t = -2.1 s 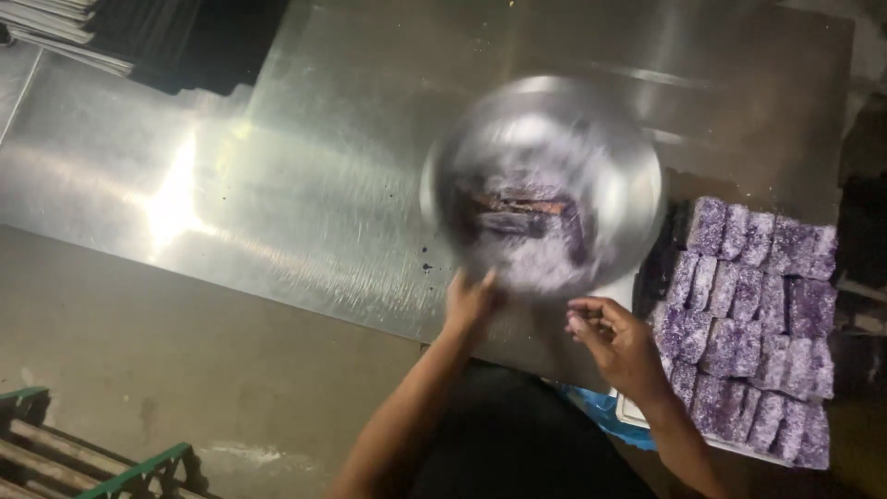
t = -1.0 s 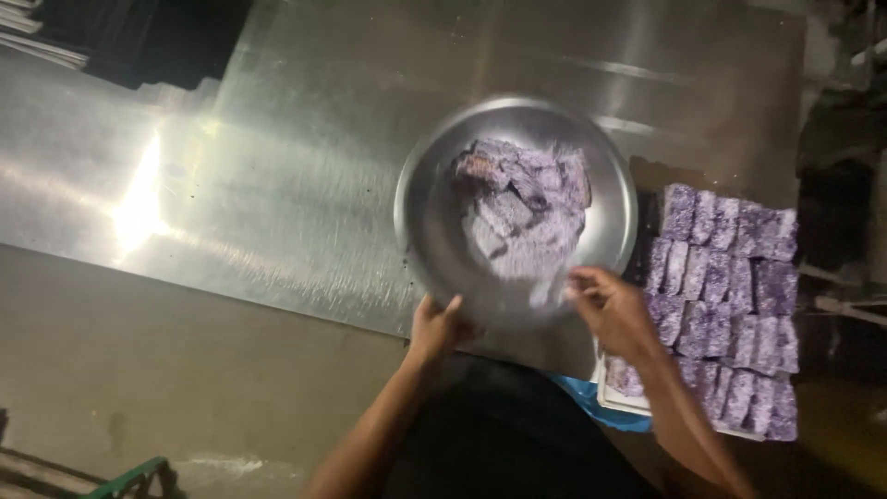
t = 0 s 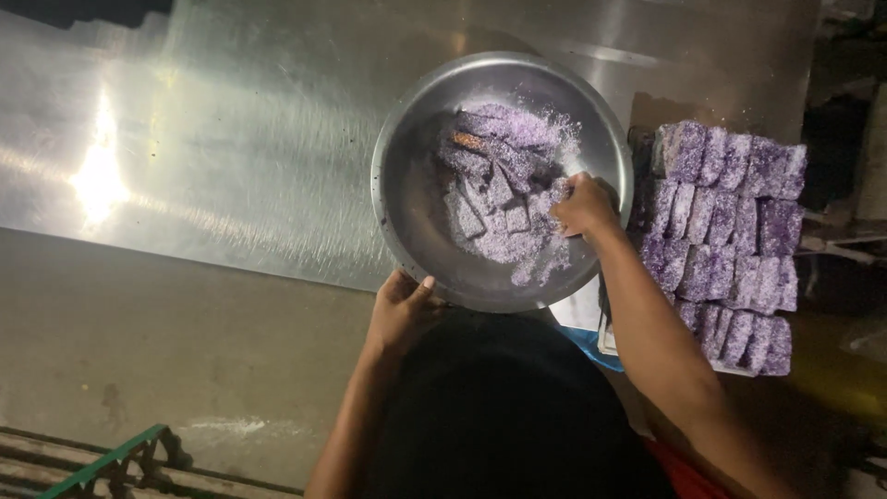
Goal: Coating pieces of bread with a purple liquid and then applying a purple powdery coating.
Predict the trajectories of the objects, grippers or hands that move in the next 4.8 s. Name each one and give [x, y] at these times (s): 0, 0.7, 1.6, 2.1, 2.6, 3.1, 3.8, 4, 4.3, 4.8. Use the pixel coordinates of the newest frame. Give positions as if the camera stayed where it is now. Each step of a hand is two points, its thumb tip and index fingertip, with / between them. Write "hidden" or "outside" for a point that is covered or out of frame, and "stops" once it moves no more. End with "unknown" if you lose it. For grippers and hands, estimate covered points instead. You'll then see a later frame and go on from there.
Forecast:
large steel mixing bowl: [502, 182] [530, 171] [586, 185] [577, 181] stops
purple coated bread piece: [560, 195] [515, 233] [596, 247] [575, 256] [555, 263] [557, 249] [710, 227] [870, 169] [813, 169] [834, 148]
purple bread piece with orange crust: [470, 141] [496, 133] [539, 147] [531, 142] stops
left hand: [430, 279]/[429, 272] [441, 277]/[437, 277] [469, 285]/[464, 286] [445, 271]/[441, 270] [428, 279]/[424, 280] [420, 277]/[420, 280] [410, 285]/[411, 287] [396, 304]/[397, 302] [402, 303]/[401, 305] [386, 291]/[389, 299]
right hand: [556, 212]/[569, 186] [538, 257]/[533, 241] [575, 264]/[576, 236] [565, 278]/[577, 241] [552, 278]/[552, 265] [546, 271]/[541, 250] [679, 237]/[680, 213] [847, 180]/[867, 164] [801, 168]/[826, 159] [708, 140]/[712, 131]

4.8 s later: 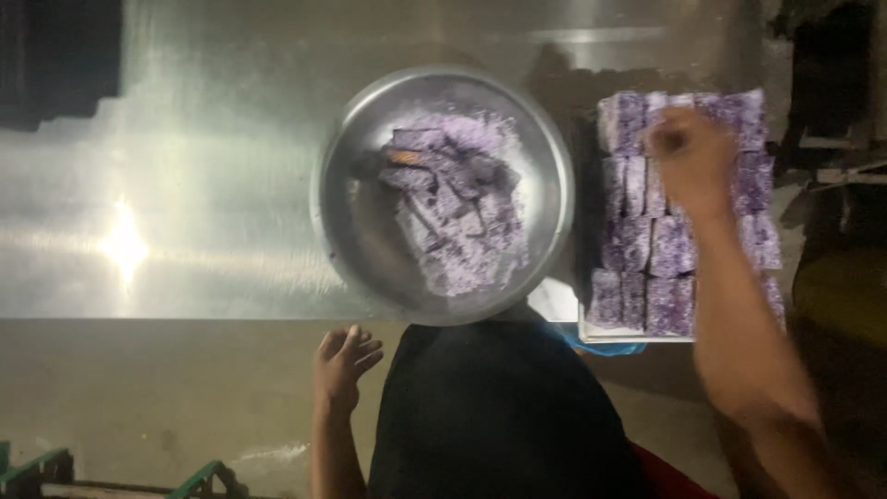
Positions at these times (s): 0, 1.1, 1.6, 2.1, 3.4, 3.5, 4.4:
purple coated bread piece: hidden [539, 224] [540, 231] [536, 226] [778, 106] [772, 102] [823, 135]
left hand: [352, 329]/[357, 335] [352, 322]/[357, 323] [350, 322]/[356, 324] [360, 320]/[364, 323] [393, 360]/[396, 362] [388, 346]/[393, 349] [316, 327]/[319, 332]
right hand: [651, 135]/[654, 125] [522, 248]/[541, 219] [544, 235]/[546, 218] [551, 234]/[543, 213] [788, 110]/[792, 105] [768, 113]/[776, 100] [544, 274]/[551, 247]

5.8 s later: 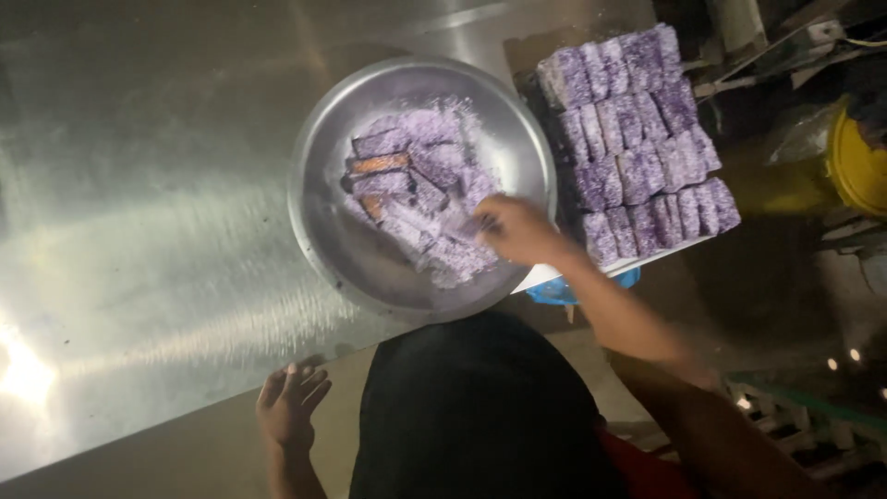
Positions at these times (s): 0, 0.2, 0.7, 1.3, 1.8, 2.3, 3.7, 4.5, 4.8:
purple coated bread piece: [468, 226] [567, 154] [590, 139] [588, 134] stops
purple coated bread piece: hidden hidden hidden hidden hidden [469, 191] [460, 222] [604, 135] [602, 135]
left hand: [291, 367]/[302, 365] [306, 360]/[312, 358] [322, 354]/[330, 356] [314, 356]/[320, 357] [314, 357]/[321, 358] [297, 371]/[299, 375] [323, 344]/[335, 343] [328, 349]/[336, 350] [331, 346]/[338, 348]
right hand: [481, 240]/[477, 222] [570, 168]/[575, 155] [598, 148]/[606, 137] [582, 152]/[603, 132] [550, 155]/[566, 138] [471, 225]/[467, 193] [473, 236]/[468, 213] [604, 143]/[613, 125] [605, 134]/[611, 121]

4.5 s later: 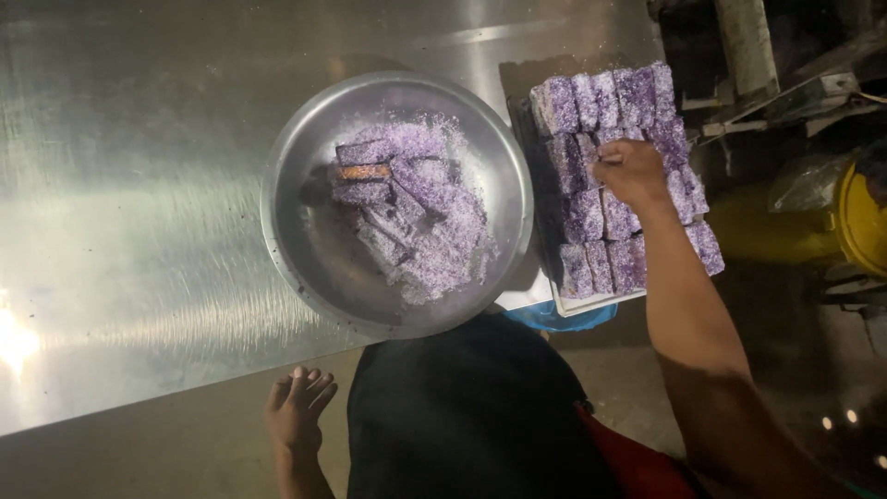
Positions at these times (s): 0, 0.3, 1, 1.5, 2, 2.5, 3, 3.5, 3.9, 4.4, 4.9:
purple coated bread piece: hidden hidden hidden [408, 187] [413, 194] [451, 241] [441, 235] [433, 241] [620, 152] [627, 148] [616, 155]
left hand: [296, 371]/[306, 371] [300, 368]/[308, 369] [292, 371]/[298, 371] [279, 380]/[288, 380] [271, 384]/[280, 386] [286, 374]/[292, 371] [283, 377]/[290, 378] [286, 369]/[298, 367] [301, 362]/[309, 361] [320, 370]/[325, 369] [302, 368]/[308, 373]
right hand: [590, 171]/[600, 152] [592, 162]/[598, 148] [590, 177]/[605, 154] [399, 200]/[407, 181] [433, 209]/[438, 185] [455, 233]/[463, 209] [447, 239]/[452, 221] [440, 264]/[439, 236] [612, 163]/[627, 150] [625, 148]/[634, 138] [581, 114]/[590, 103]

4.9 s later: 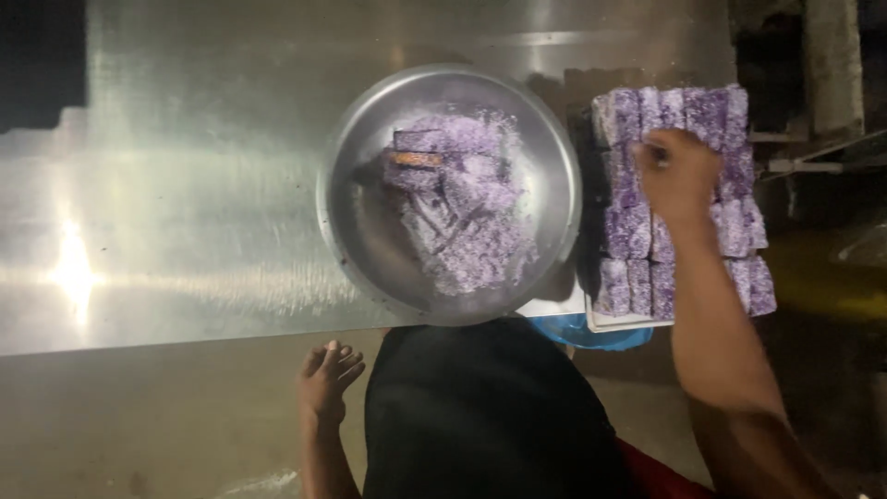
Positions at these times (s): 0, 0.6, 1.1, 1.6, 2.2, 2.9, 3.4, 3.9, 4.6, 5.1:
purple coated bread piece: [669, 192] [641, 203] stops
purple coated bread piece: hidden [503, 204] [480, 256] [471, 241] [559, 219] [655, 201] stops
purple coated bread piece: hidden hidden hidden hidden hidden hidden [429, 207] [468, 240] [473, 282] [554, 244]
left hand: [332, 344]/[336, 350] [288, 370]/[293, 372] [294, 353]/[300, 353] [304, 355]/[314, 355] [316, 346]/[324, 346] [309, 355]/[317, 358] [274, 377]/[282, 377] [278, 373]/[285, 375] [292, 358]/[299, 359] [314, 346]/[322, 346]
right hand: [635, 145]/[646, 135] [516, 228]/[503, 202] [488, 272]/[490, 251] [469, 281]/[474, 255] [550, 242]/[561, 217] [663, 190]/[690, 174] [432, 230]/[437, 190] [477, 270]/[471, 240] [474, 291]/[480, 265] [551, 254]/[559, 232]

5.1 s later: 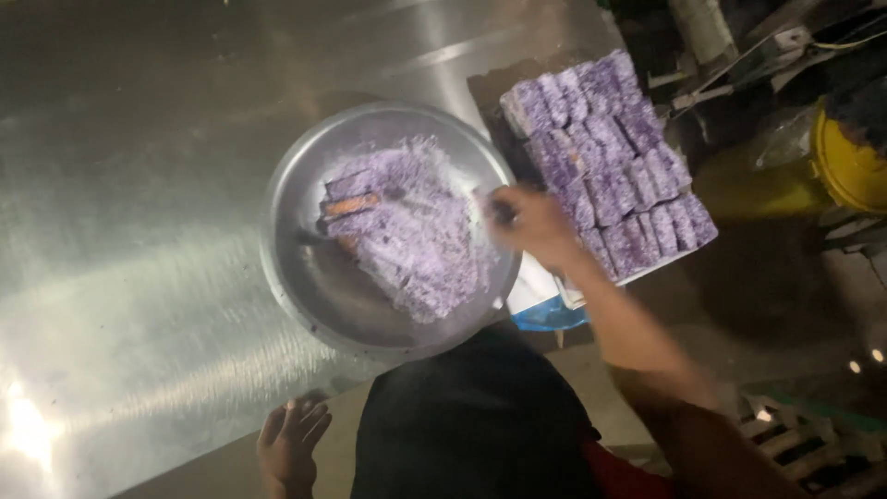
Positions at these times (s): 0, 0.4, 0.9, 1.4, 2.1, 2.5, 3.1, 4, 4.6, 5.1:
purple coated bread piece: [488, 215] [616, 141] [587, 136] stops
purple coated bread piece: [349, 186] [349, 186] [349, 186] [307, 183] [396, 249] [438, 236] [635, 130] [613, 130] stops
purple bread piece with orange crust: [349, 205] [349, 205] [349, 205] [349, 205] [349, 205] [349, 205] [349, 205] [349, 205] [374, 214] [413, 249]
left hand: [295, 402]/[304, 399] [301, 399]/[315, 396] [267, 420]/[279, 419] [242, 471]/[249, 471] [247, 436]/[259, 431] [280, 413]/[292, 405] [319, 415]/[330, 414] [295, 395]/[303, 395] [244, 470]/[250, 468] [250, 435]/[258, 436]
right hand: [489, 226]/[488, 204] [615, 154]/[630, 131] [425, 154]/[420, 130] [345, 189]/[306, 170] [401, 252]/[389, 240] [435, 255]/[435, 225] [639, 141]/[655, 118] [464, 152]/[460, 135] [397, 217]/[380, 204] [418, 265]/[410, 244]

